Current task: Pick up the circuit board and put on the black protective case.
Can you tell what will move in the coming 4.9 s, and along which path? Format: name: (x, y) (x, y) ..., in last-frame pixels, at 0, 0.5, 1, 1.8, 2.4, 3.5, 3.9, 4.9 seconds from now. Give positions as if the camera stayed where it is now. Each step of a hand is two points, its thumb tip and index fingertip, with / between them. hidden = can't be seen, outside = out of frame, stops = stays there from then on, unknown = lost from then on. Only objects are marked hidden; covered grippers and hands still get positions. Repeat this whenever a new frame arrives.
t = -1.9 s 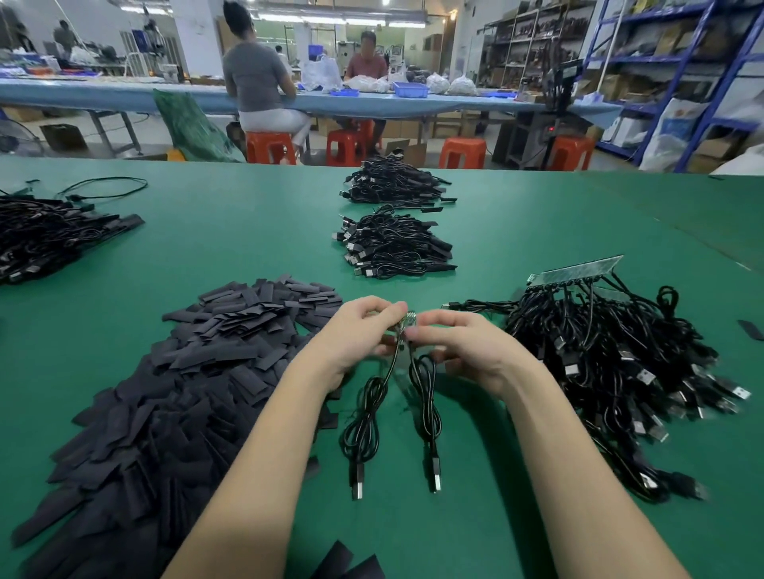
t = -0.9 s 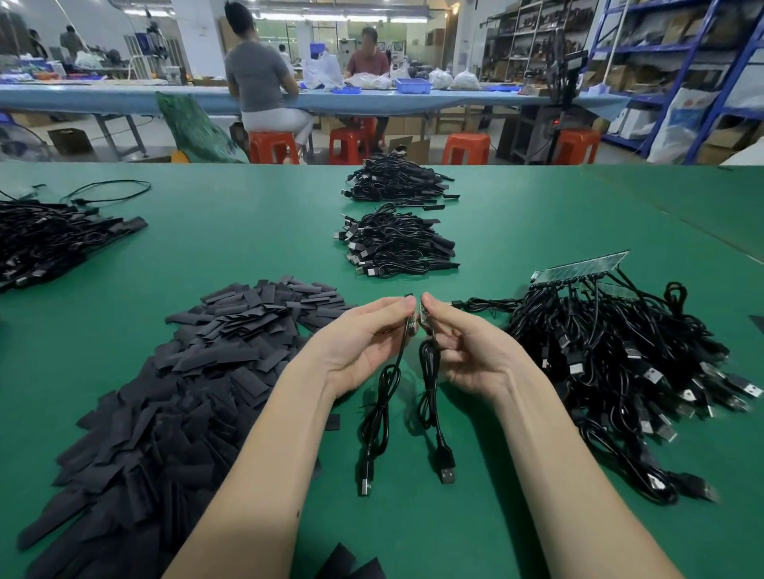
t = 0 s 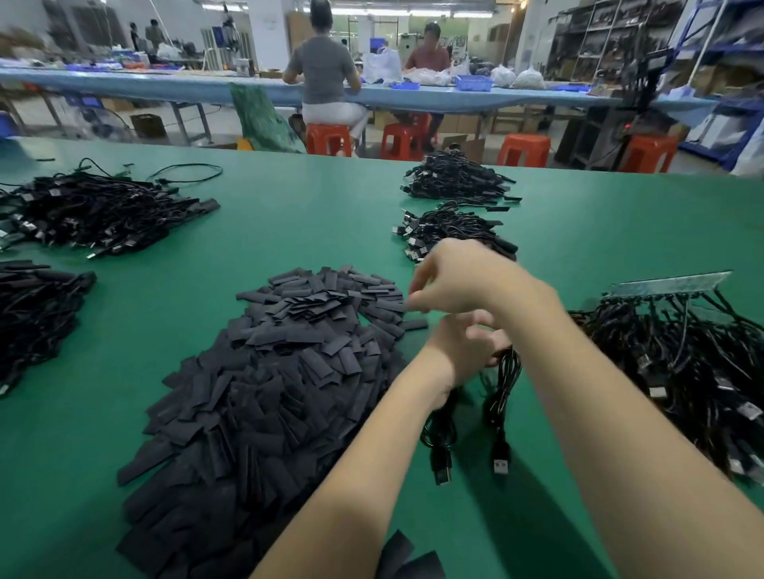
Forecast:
coiled black USB cable with small circuit board: (501, 388) (500, 390) (498, 392) (475, 367) (482, 363) (481, 363) (479, 353) (484, 350)
flat black protective sleeve: hidden (390, 336) (414, 244) (544, 286) (554, 286) (547, 303) (541, 302) (547, 294)
right hand: (410, 299)/(409, 302) (380, 332)/(385, 324) (407, 253)/(419, 255) (539, 287)/(537, 278) (549, 286)/(546, 278) (546, 303)/(536, 294) (536, 305)/(531, 295) (542, 291)/(535, 291)

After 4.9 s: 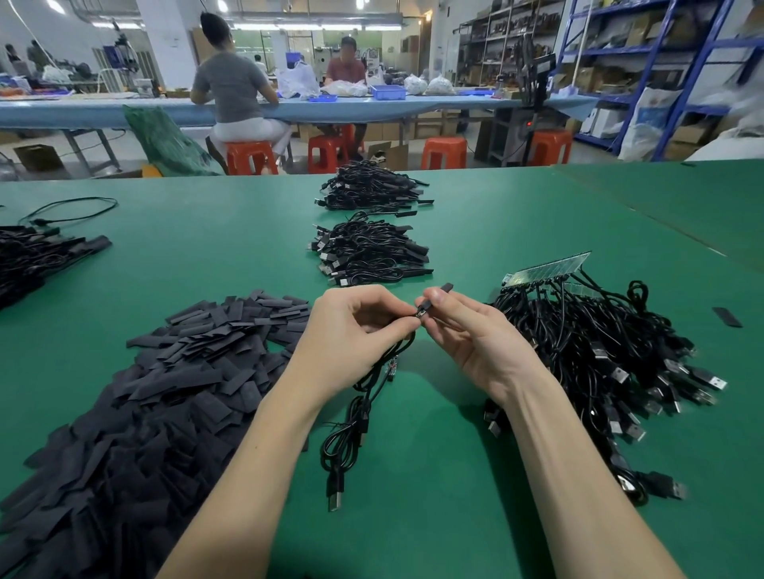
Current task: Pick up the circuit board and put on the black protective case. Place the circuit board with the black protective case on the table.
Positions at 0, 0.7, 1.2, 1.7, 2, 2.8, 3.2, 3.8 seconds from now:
coiled black USB cable with small circuit board: (384, 361) (383, 358) (380, 359) (382, 360) (383, 363) (382, 363) (389, 279) (394, 256)
flat black protective sleeve: (436, 296) (431, 296) (432, 297) (421, 301) (420, 299) (420, 299) (419, 252) hidden
left hand: (415, 323)/(416, 316) (416, 320)/(408, 316) (413, 320)/(407, 316) (414, 317)/(404, 311) (411, 314)/(402, 312) (415, 317)/(405, 306) (390, 294)/(381, 271) (379, 265)/(383, 237)
right hand: (431, 294)/(425, 295) (425, 294)/(416, 297) (430, 292)/(421, 293) (423, 291)/(417, 280) (424, 286)/(422, 268) (420, 293)/(416, 275) (429, 302)/(430, 300) (383, 347)/(394, 341)

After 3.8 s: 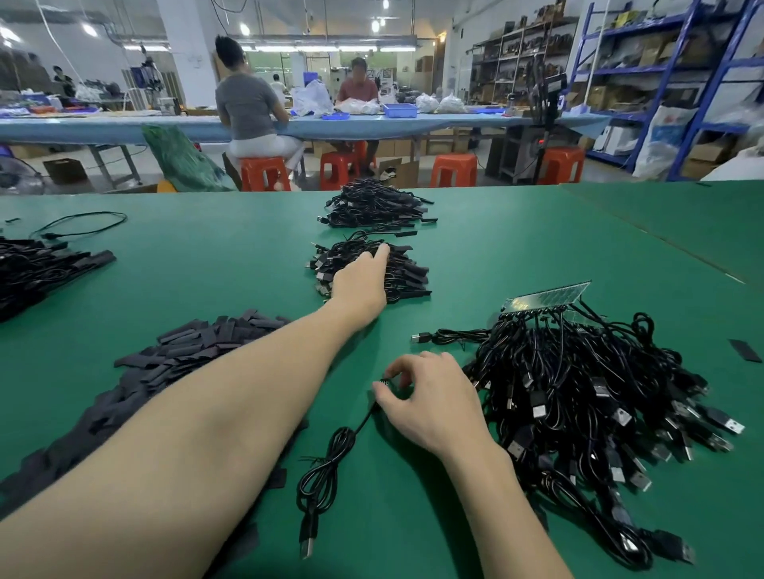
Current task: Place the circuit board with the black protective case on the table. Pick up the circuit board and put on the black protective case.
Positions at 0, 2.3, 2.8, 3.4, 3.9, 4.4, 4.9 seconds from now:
coiled black USB cable with small circuit board: (323, 475) hidden hidden (342, 471) (343, 459) (322, 455) (298, 457)
flat black protective sleeve: hidden hidden (245, 359) (384, 293) (385, 356) (409, 329) (404, 332)
right hand: (373, 375)/(385, 368) (245, 349)/(215, 353) (237, 373)/(233, 360) (368, 297)/(365, 300) (372, 369)/(373, 350) (404, 333)/(403, 320) (394, 335)/(395, 325)

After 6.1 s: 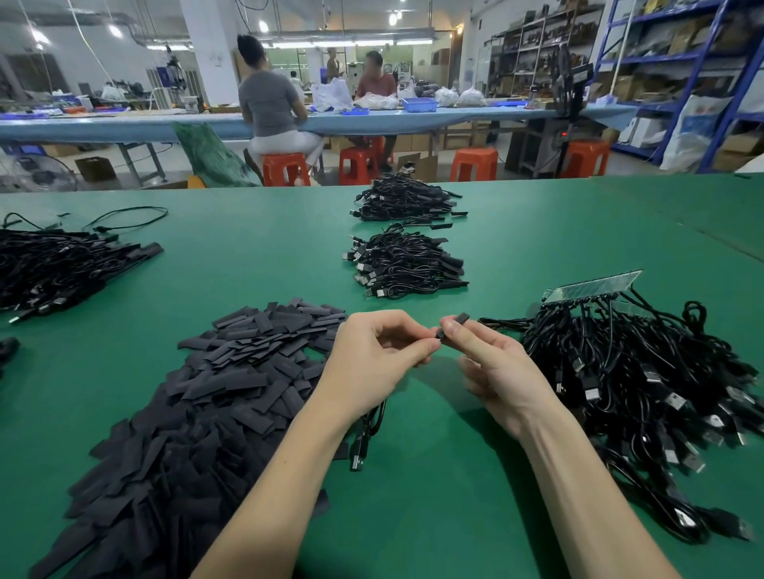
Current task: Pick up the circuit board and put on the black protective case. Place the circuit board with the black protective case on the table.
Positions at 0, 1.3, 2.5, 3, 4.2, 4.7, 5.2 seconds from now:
coiled black USB cable with small circuit board: (372, 418) (396, 406) (414, 325) (413, 264) hidden hidden hidden
flat black protective sleeve: (454, 325) (447, 321) (465, 292) hidden hidden hidden hidden
circuit board panel with attached black cables: (592, 306) (592, 306) (592, 306) (592, 306) (592, 306) (616, 303) (620, 313)
left hand: (436, 346)/(433, 342) (436, 340)/(431, 334) (428, 327)/(425, 311) (403, 265)/(415, 262) (624, 249)/(570, 279) (632, 267)/(579, 292) (607, 245)/(582, 271)
right hand: (446, 325)/(435, 325) (443, 314)/(449, 296) (465, 311)/(481, 300) (462, 334)/(468, 323) (475, 349)/(487, 364) unknown

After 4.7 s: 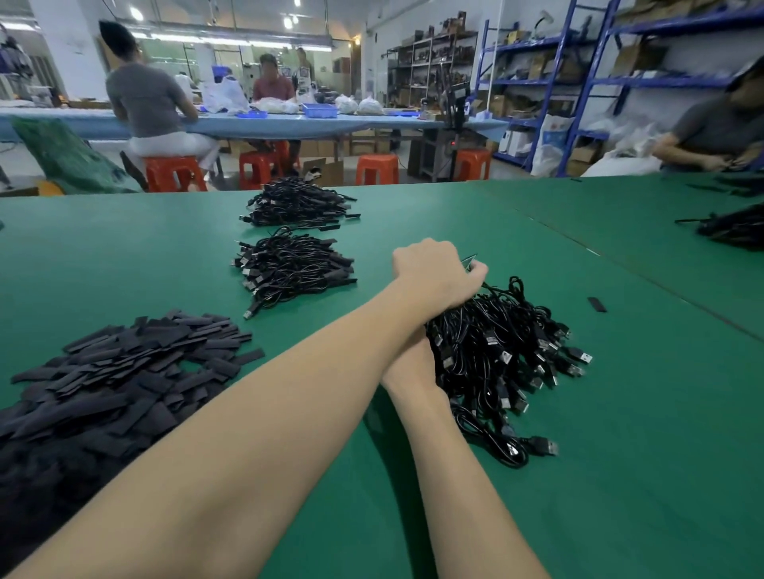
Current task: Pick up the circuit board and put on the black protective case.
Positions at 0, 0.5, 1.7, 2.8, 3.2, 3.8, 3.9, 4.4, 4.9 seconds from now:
circuit board panel with attached black cables: (468, 286) (471, 294) (386, 195) (351, 288) (342, 291) (299, 309) (307, 320) (318, 347) (290, 368)
circuit board panel with attached black cables: hidden hidden (451, 256) (423, 274) (434, 270) (489, 264) (480, 265) (475, 272) (475, 272)
left hand: (475, 255)/(438, 280) (455, 238)/(439, 261) (322, 171)/(352, 188) (363, 239)/(330, 262) (348, 237)/(320, 274) (299, 260)/(294, 268) (318, 269)/(311, 277) (343, 290)/(334, 314) (323, 317)/(321, 323)

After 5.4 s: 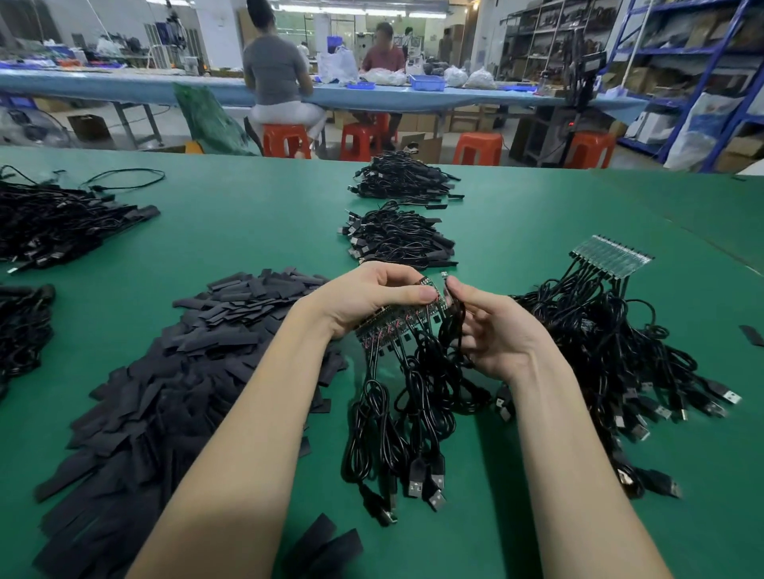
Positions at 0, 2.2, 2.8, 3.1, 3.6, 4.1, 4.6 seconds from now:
circuit board panel with attached black cables: (399, 340) (397, 403) stops
coiled black USB cable with small circuit board: (452, 328) (404, 338) (420, 334) (421, 336) (425, 339) stops
flat black protective sleeve: hidden (389, 258) (450, 296) (446, 295) (446, 300) (453, 298) (442, 301)
left hand: (437, 296)/(436, 301) (398, 316)/(396, 310) (415, 321)/(410, 319) (417, 323)/(416, 320) (423, 319)/(416, 308) (426, 326)/(427, 316) (428, 325)/(420, 313)
right hand: (440, 286)/(443, 301) (375, 260)/(382, 263) (444, 296)/(443, 286) (440, 293)/(443, 287) (441, 297)/(442, 295) (445, 299)/(442, 297) (434, 303)/(430, 293)

